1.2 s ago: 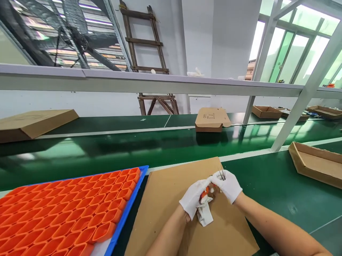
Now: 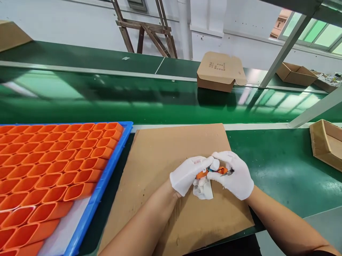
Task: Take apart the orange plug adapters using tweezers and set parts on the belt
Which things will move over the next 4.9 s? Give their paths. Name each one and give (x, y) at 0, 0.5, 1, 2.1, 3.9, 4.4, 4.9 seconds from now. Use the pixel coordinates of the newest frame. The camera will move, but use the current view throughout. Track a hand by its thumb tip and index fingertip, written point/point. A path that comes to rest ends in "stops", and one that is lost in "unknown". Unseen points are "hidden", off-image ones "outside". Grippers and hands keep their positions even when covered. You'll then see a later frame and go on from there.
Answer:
orange adapter shell: (201, 174) (204, 166) (212, 165) (209, 156) (212, 166) stops
orange plug with wired white module: (219, 168) (228, 163) (242, 154) (241, 159) (241, 157) (239, 156) (257, 156)
metal tweezers: (229, 171) (231, 176) (248, 165) (242, 175) (241, 181) (229, 189) (243, 175)
left hand: (217, 157)/(211, 174) (223, 166)/(211, 174) (216, 168)/(219, 152) (210, 165)/(210, 149) (214, 172)/(214, 160) (216, 169)/(214, 155) (215, 169)/(214, 156)
right hand: (208, 174)/(211, 161) (214, 171)/(212, 160) (226, 157)/(230, 150) (226, 165)/(230, 153) (228, 159)/(225, 169) (222, 169)/(214, 158) (223, 172)/(221, 153)

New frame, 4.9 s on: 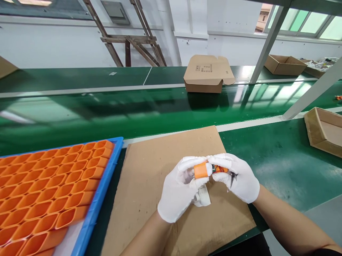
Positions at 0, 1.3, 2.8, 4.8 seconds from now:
orange plug with wired white module: (216, 169) hidden (211, 178) (212, 168)
metal tweezers: (232, 178) hidden (234, 183) (230, 187)
left hand: (206, 176)/(204, 162) (201, 185)/(208, 163) (207, 172)/(199, 162) (200, 174)/(204, 160)

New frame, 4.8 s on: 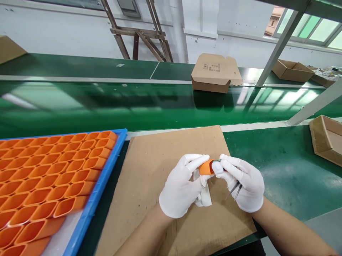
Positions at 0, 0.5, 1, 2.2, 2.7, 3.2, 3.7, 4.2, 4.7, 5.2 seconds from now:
orange adapter shell: (206, 168) (207, 171) (207, 173) hidden (215, 176) (216, 181) (203, 168) (203, 172) (204, 174) (205, 174)
orange plug with wired white module: (218, 168) (221, 170) (222, 171) (221, 183) (218, 192) (217, 196) (208, 176) (210, 178) (211, 181) (212, 180)
metal tweezers: (236, 189) (232, 196) (228, 199) (240, 171) (230, 177) (225, 178) (236, 172) (226, 164) (223, 168) (225, 169)
left hand: (204, 173)/(209, 159) (195, 178)/(210, 162) (205, 178)/(211, 165) unknown
right hand: (222, 171)/(223, 160) (220, 174)/(213, 166) (217, 170)/(212, 163) (215, 176)/(207, 172) (213, 177)/(209, 183) (211, 171)/(207, 175) (221, 165)/(229, 147) (218, 161)/(217, 169) (223, 164)/(211, 165) (228, 168)/(212, 168)

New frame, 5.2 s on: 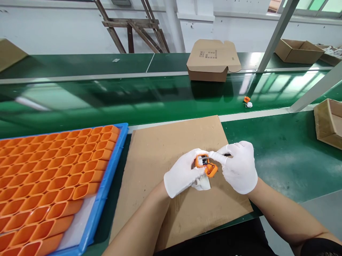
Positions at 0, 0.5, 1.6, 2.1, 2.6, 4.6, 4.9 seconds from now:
orange adapter shell: (201, 161) (199, 160) (201, 162) (195, 156) hidden (178, 136) (177, 127)
orange plug with wired white module: (208, 167) (206, 167) (208, 169) (205, 157) (208, 159) (182, 134) (182, 125)
metal tweezers: (220, 156) (218, 158) (221, 157) (224, 147) (236, 162) (223, 147) (222, 150)
left hand: (207, 171)/(209, 160) (206, 170)/(209, 158) (204, 171)/(211, 156) (194, 160)/(198, 143) unknown
right hand: (223, 156)/(208, 156) (221, 157)/(207, 159) (222, 154)/(210, 155) (238, 149)/(234, 149) (213, 163)/(215, 161) (220, 139)/(216, 140) (216, 139)/(214, 141)

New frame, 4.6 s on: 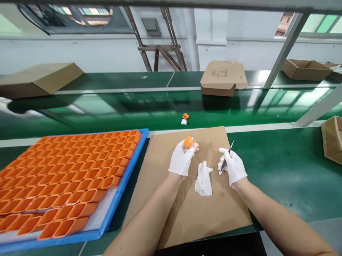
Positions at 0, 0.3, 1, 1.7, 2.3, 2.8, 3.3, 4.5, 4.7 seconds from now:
orange adapter shell: (188, 143) (187, 135) (186, 118) stops
orange plug with wired white module: (191, 142) (191, 133) (192, 117) stops
metal tweezers: (227, 156) (225, 159) (225, 158) (210, 174) (223, 158) (227, 162) (226, 167) (231, 168) (233, 167)
orange plug with wired white module: (185, 119) (185, 119) (176, 118) (200, 197) (213, 197) (211, 172) (205, 168) (208, 158) (210, 157)
orange adapter shell: hidden hidden hidden hidden (104, 182) (196, 173) (197, 177) (196, 162) (196, 162)
right hand: (224, 148)/(221, 149) (221, 148)/(219, 150) (219, 149)/(217, 152) (200, 188)/(202, 183) (209, 166)/(207, 164) (212, 166)/(212, 155) (210, 170)/(208, 167) (219, 161)/(214, 153) (220, 161)/(220, 150)

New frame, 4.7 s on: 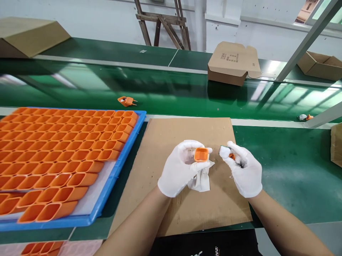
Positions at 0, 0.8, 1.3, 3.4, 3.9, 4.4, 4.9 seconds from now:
metal tweezers: (240, 164) (241, 166) (238, 169) (217, 187) (212, 183) (231, 181) (238, 165)
orange plug with wired white module: (227, 154) (226, 157) (224, 159) (216, 168) (216, 166) (222, 163) (223, 168)
orange adapter shell: (201, 154) (199, 157) (197, 158) hidden (208, 165) (210, 162) (213, 170)
right hand: (226, 155)/(227, 144) (226, 160)/(225, 149) (225, 162)/(224, 150) (224, 169)/(212, 163) (227, 174)/(214, 157) (226, 166)/(221, 149) (213, 170)/(208, 164)

